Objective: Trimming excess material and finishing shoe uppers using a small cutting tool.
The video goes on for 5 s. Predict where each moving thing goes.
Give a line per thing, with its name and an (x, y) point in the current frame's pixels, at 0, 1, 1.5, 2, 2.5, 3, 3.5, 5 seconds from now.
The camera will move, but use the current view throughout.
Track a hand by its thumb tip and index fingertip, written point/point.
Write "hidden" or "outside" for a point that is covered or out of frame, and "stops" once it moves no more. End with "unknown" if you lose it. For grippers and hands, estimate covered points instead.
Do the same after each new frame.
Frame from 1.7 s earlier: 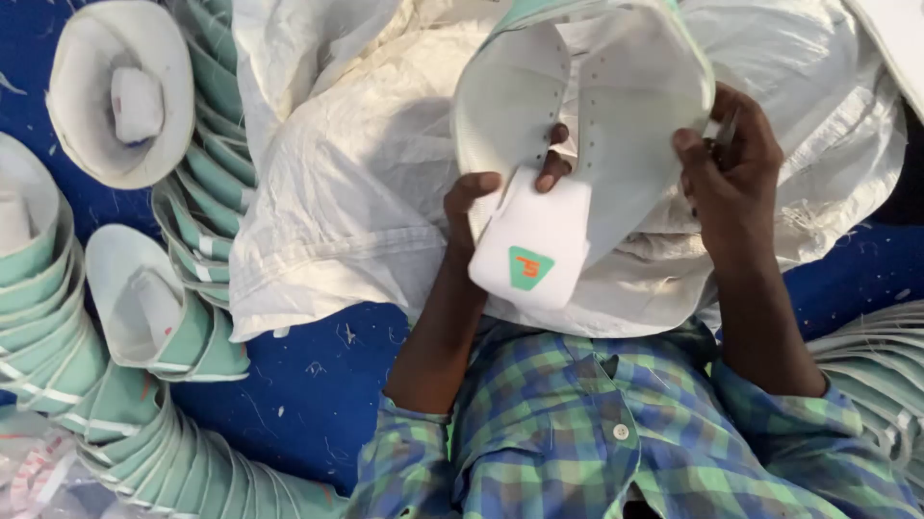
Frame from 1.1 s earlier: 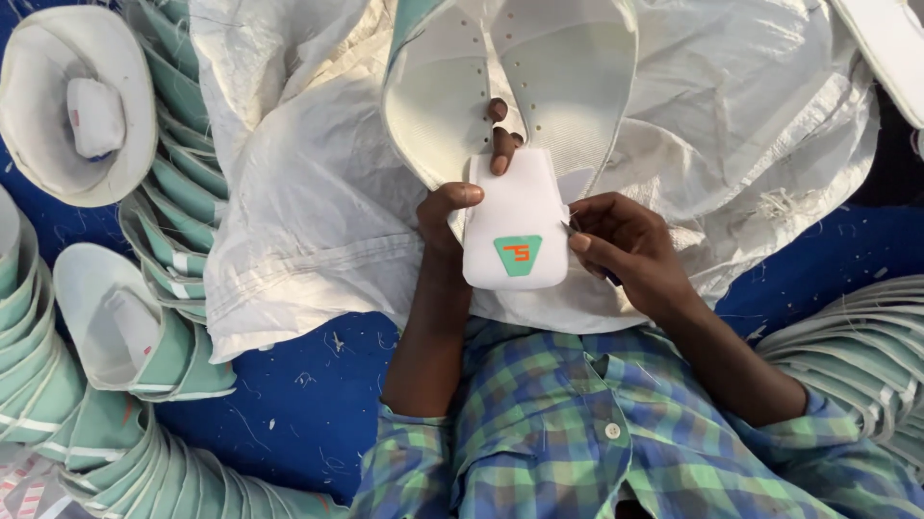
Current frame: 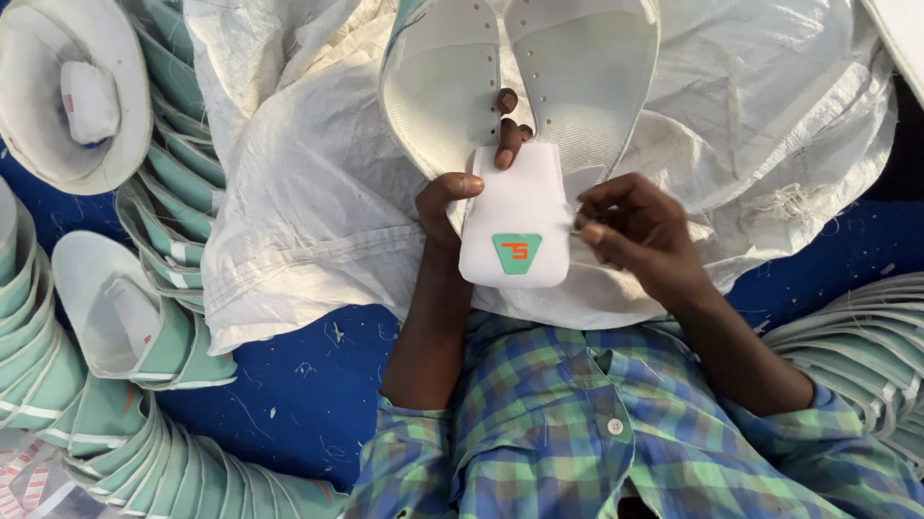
mint and white shoe upper: (517, 112) (555, 113) (669, 131) (723, 93) (804, 36) outside stops
mint and white shoe upper: hidden outside outside outside outside (544, 10) outside (258, 47)
small black thread snips: (589, 222) (755, 126) (847, 72) (920, 32) outside outside (893, 32) hidden
left hand: (473, 184)/(505, 111) (496, 175)/(502, 153) (445, 105)/(484, 76) (467, 108)/(500, 75) (694, 171)/(673, 47) outside (327, 172)/(277, 118) (299, 196)/(280, 166)
right hand: (594, 224)/(596, 203) (688, 111)/(710, 70) (806, 95)/(784, 63) outside outside outside outside (431, 118)/(422, 74)

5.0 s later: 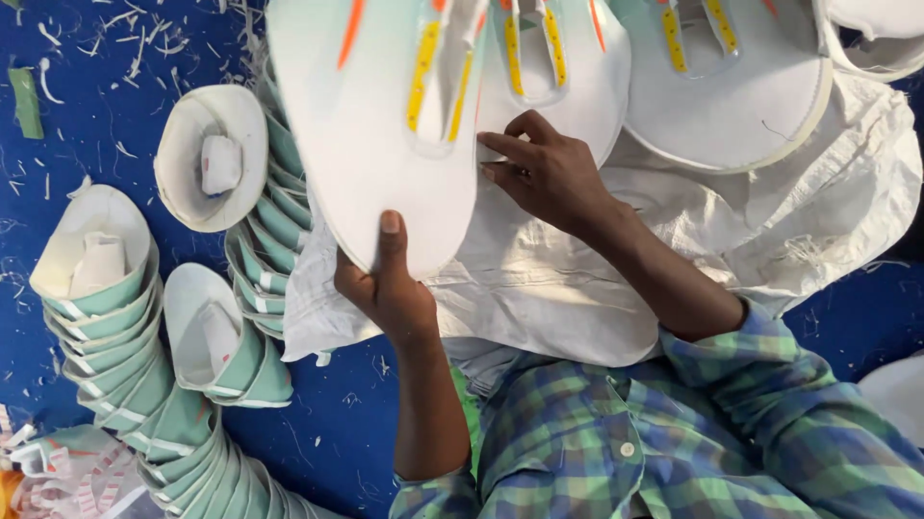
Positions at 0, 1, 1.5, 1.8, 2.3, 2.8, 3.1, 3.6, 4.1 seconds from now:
mint and white shoe upper: (383, 115) (652, 152) (638, 182) (628, 179) (630, 184) (639, 178) (637, 179) (633, 178) (622, 177)
mint and white shoe upper: (556, 72) (524, 93) stops
small black thread snips: hidden hidden (717, 225) (651, 255) (627, 247) (616, 234) (611, 232) (617, 235) (710, 248)
left hand: (393, 215)/(380, 195) (542, 252)/(533, 231) (620, 269)/(587, 244) (617, 258)/(598, 245) (605, 263)/(608, 254) (588, 237)/(579, 217) (587, 234)/(586, 228) (571, 233)/(569, 227) (685, 201)/(670, 142)
right hand: (489, 173)/(485, 140) (758, 129)/(759, 102) (701, 236)/(722, 182) (652, 272)/(652, 236) (639, 263)/(636, 246) (622, 252)/(620, 228) (620, 248)/(616, 227) (625, 250)/(622, 231) (701, 255)/(707, 235)

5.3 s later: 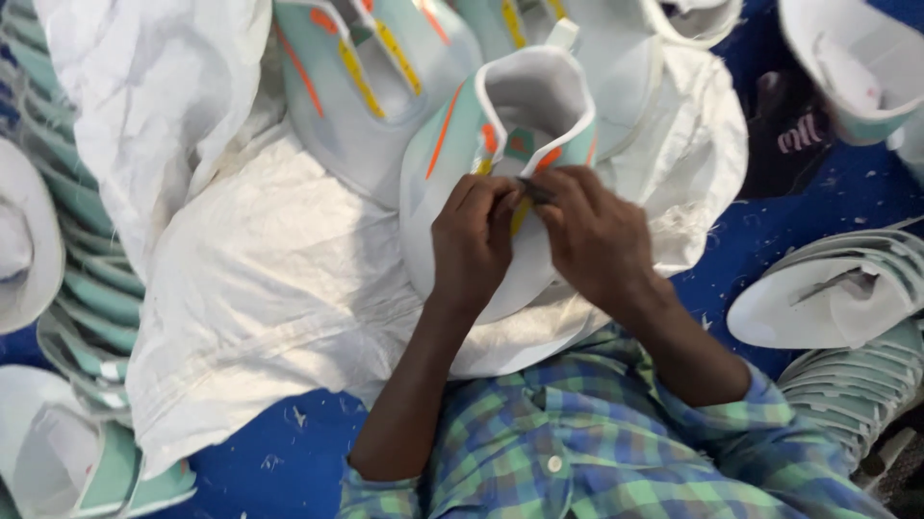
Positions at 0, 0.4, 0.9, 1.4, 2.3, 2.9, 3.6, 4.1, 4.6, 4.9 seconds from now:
mint and white shoe upper: (498, 173) (513, 183) (493, 182) (500, 178) (494, 191) (498, 186) (433, 218) (447, 222) (454, 213) (453, 217)
small black thread snips: (534, 189) (579, 176) (556, 188) (537, 195) (561, 199) (549, 204) (555, 213) (559, 219) (462, 240) (467, 250)
left hand: (512, 191)/(513, 189) (430, 190)/(439, 198) (506, 180)/(495, 174) (497, 182)/(490, 185) (390, 186)/(344, 163) (481, 190)/(441, 125) (335, 219)/(319, 184) (381, 252)/(353, 235) (415, 235)/(411, 232) (430, 239)/(421, 232)
right hand: (541, 207)/(536, 182) (579, 194)/(585, 168) (557, 209)/(560, 176) (532, 217)/(538, 175) (551, 219)/(565, 176) (538, 223)/(549, 181) (552, 192)/(567, 135) (536, 242)/(540, 186) (458, 257)/(459, 224) (467, 267)/(462, 238)

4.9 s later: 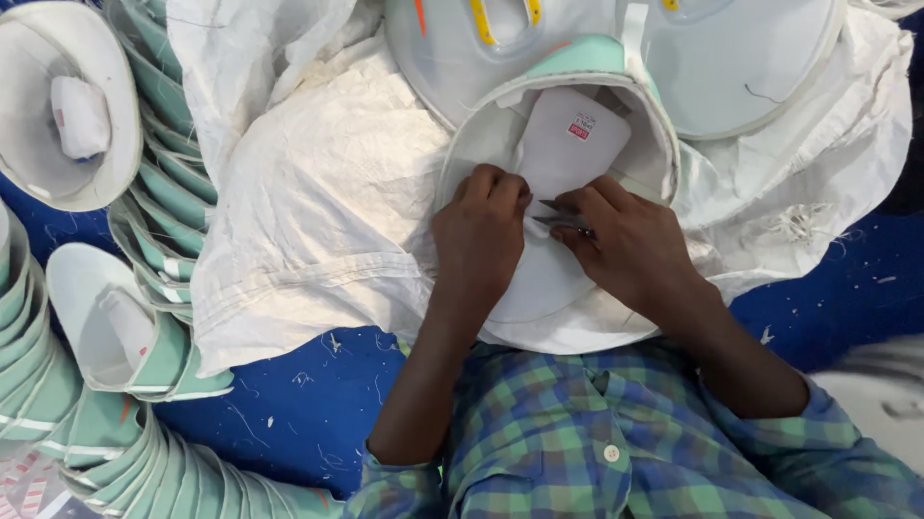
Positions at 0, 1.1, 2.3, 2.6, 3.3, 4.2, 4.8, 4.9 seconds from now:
mint and white shoe upper: (560, 179) (560, 170) (562, 172) (565, 170) (557, 169) (557, 174) (557, 160) (556, 162)
small black thread snips: (563, 218) (626, 167) (562, 217) (580, 220) (568, 167) (768, 127) (722, 192) (728, 192)
left hand: (526, 196)/(518, 185) (554, 228)/(556, 207) (546, 206)/(542, 197) (485, 190)/(480, 185) (488, 98)/(480, 90) (374, 92)/(266, 51) (669, 223)/(655, 181) (665, 215)/(665, 165)
right hand: (558, 235)/(562, 204) (604, 190)/(627, 159) (571, 234)/(576, 218) (577, 238)/(584, 214) (557, 188)/(569, 144) (737, 154)/(793, 111) (684, 192)/(704, 148) (686, 188)/(706, 149)

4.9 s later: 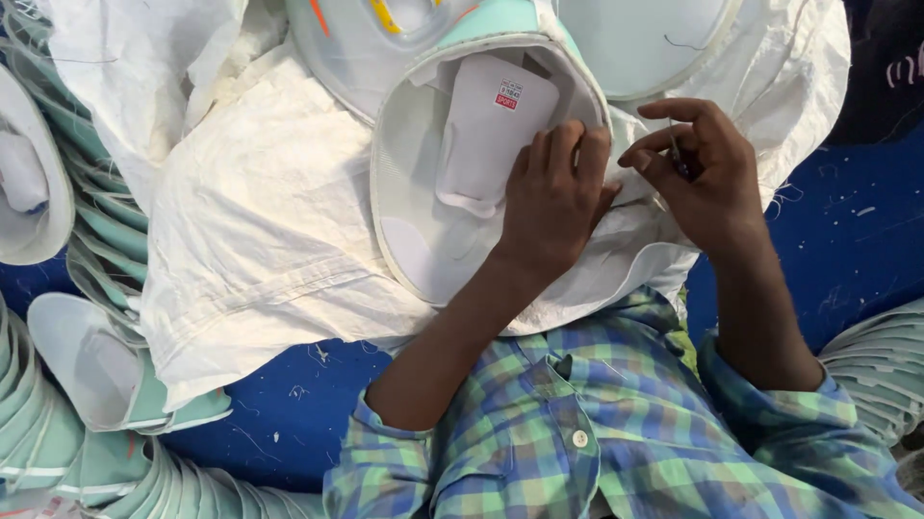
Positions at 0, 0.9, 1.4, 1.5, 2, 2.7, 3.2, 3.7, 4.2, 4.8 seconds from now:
mint and white shoe upper: (488, 156) (607, 167) (621, 159) (597, 169) (699, 108) (577, 348) (572, 318) (583, 349) (610, 231) (591, 210)
small black thread snips: (679, 156) (709, 152) (669, 160) (704, 149) (854, 104) hidden hidden (751, 246) (766, 149) (663, 210)
left hand: (617, 189)/(604, 139) (598, 141)/(587, 121) (596, 161)/(590, 147) (554, 135)/(538, 105) (583, 245)/(571, 208) (547, 343)/(554, 227) (539, 251)/(534, 239) (562, 304)/(544, 287) (625, 210)/(615, 217) (635, 216)/(629, 214)
right hand: (636, 158)/(650, 113) (666, 171)/(694, 88) (627, 159)/(648, 139) (641, 150)/(674, 119) (823, 96)/(840, 59) (911, 192)/(831, 128) (650, 264)/(648, 197) (664, 289)/(668, 216) (698, 191)/(729, 104) (668, 231)/(679, 200)

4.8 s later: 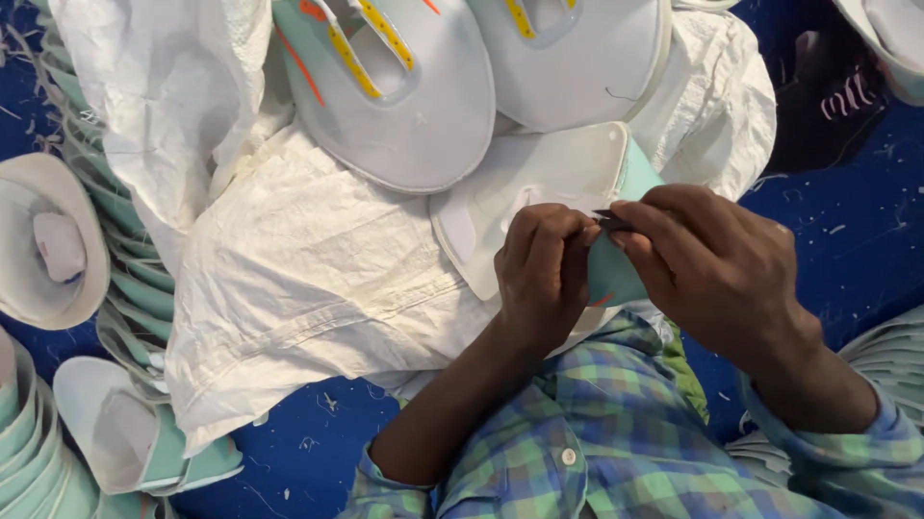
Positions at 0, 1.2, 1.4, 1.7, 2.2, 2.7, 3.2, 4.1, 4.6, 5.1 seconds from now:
mint and white shoe upper: (549, 223) (569, 227) (569, 230) (548, 259) (531, 259) (536, 251) (541, 250) (463, 145) (442, 157) (435, 131)
small black thread snips: (612, 219) (702, 198) (698, 193) (658, 233) (625, 270) (611, 295) (629, 286) (728, 180) (647, 239) (645, 235)
left hand: (588, 226)/(581, 224) (640, 247)/(579, 170) (641, 253)/(621, 205) (581, 273)/(577, 255) (559, 291)/(551, 288) (572, 312)/(571, 293) (394, 265)/(409, 277) (468, 276)/(450, 249) (489, 268)/(464, 206) (459, 276)/(443, 223)
right hand: (619, 237)/(624, 209) (668, 204)/(696, 168) (667, 202)/(692, 164) (629, 240)/(635, 198) (605, 312)/(595, 257) (578, 332)/(586, 290) (598, 320)/(602, 291) (710, 185)/(683, 159) (592, 277)/(596, 178) (573, 241)/(574, 177)

